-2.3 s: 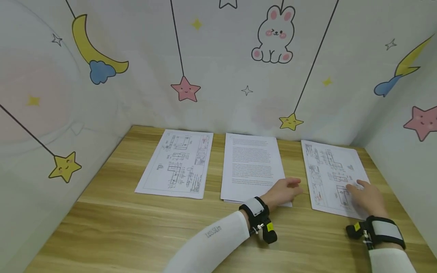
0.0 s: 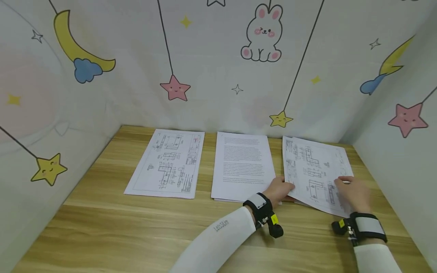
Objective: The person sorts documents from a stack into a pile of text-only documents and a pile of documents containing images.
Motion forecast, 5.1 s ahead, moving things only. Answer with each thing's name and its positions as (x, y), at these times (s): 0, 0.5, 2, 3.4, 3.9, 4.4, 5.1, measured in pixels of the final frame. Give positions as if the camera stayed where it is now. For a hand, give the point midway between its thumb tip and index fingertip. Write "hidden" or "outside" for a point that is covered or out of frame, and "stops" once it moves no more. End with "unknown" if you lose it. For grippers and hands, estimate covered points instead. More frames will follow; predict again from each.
technical drawing sheet: (319, 174) (319, 172) (273, 145) (190, 146) (175, 154) (172, 158) (171, 161)
left hand: (291, 182) (292, 183) (238, 162) (160, 160) (148, 165) (141, 167) (140, 164)
right hand: (334, 180) (328, 177) (291, 157) (210, 156) (200, 160) (194, 165) (191, 170)

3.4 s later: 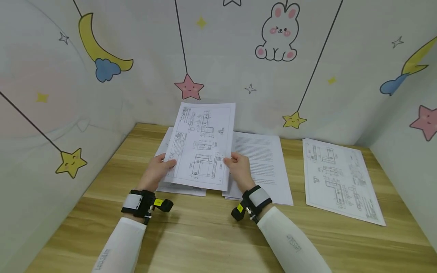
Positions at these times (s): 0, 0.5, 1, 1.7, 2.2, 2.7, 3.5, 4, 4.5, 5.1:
technical drawing sheet: (203, 145) (188, 152) (184, 156) (184, 158) stops
left hand: (173, 158) (161, 162) (155, 164) (154, 161) (169, 155) (198, 150) (228, 152) (258, 162) (285, 175) (301, 184)
right hand: (222, 155) (211, 158) (206, 163) (203, 168) (209, 163) (232, 156) (277, 154) (304, 162) (339, 174) (353, 183)

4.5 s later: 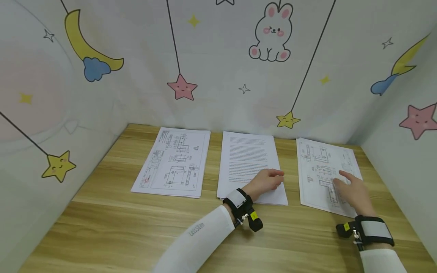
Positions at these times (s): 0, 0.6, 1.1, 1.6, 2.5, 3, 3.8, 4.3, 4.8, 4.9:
left hand: (280, 175) (296, 184) (294, 187) (298, 188) (296, 190) (291, 186) stops
right hand: (333, 173) (346, 182) (345, 184) (345, 183) (346, 181) (341, 183) (345, 185) (350, 182) stops

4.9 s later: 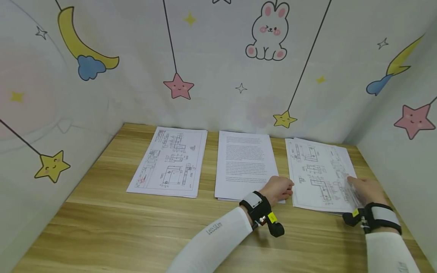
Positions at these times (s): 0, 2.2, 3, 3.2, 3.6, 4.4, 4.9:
technical drawing sheet: (324, 174) (305, 160) (256, 153) (247, 150) (218, 148) (183, 150) (173, 159)
left hand: (288, 184) (278, 167) (235, 156) (227, 154) (204, 147) (162, 152) (148, 155)
right hand: (348, 180) (322, 167) (277, 159) (269, 156) (248, 150) (206, 156) (197, 165)

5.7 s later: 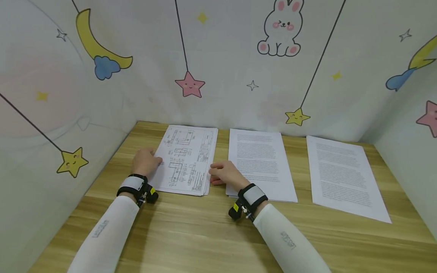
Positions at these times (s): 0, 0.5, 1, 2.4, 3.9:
left hand: (154, 154) (170, 146) (203, 149) (289, 173) (305, 187)
right hand: (207, 167) (227, 159) (268, 155) (350, 168) (369, 184)

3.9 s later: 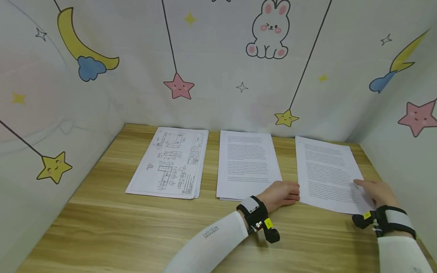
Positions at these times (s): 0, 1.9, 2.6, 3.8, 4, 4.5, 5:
text-only printed sheet: (331, 174) (313, 168) (294, 165) (250, 156) (246, 159) (246, 164) (248, 164)
left hand: (295, 187) (292, 172) (276, 169) (231, 152) (224, 156) (223, 164) (220, 164)
right hand: (355, 182) (328, 180) (308, 178) (271, 151) (264, 154) (266, 160) (269, 162)

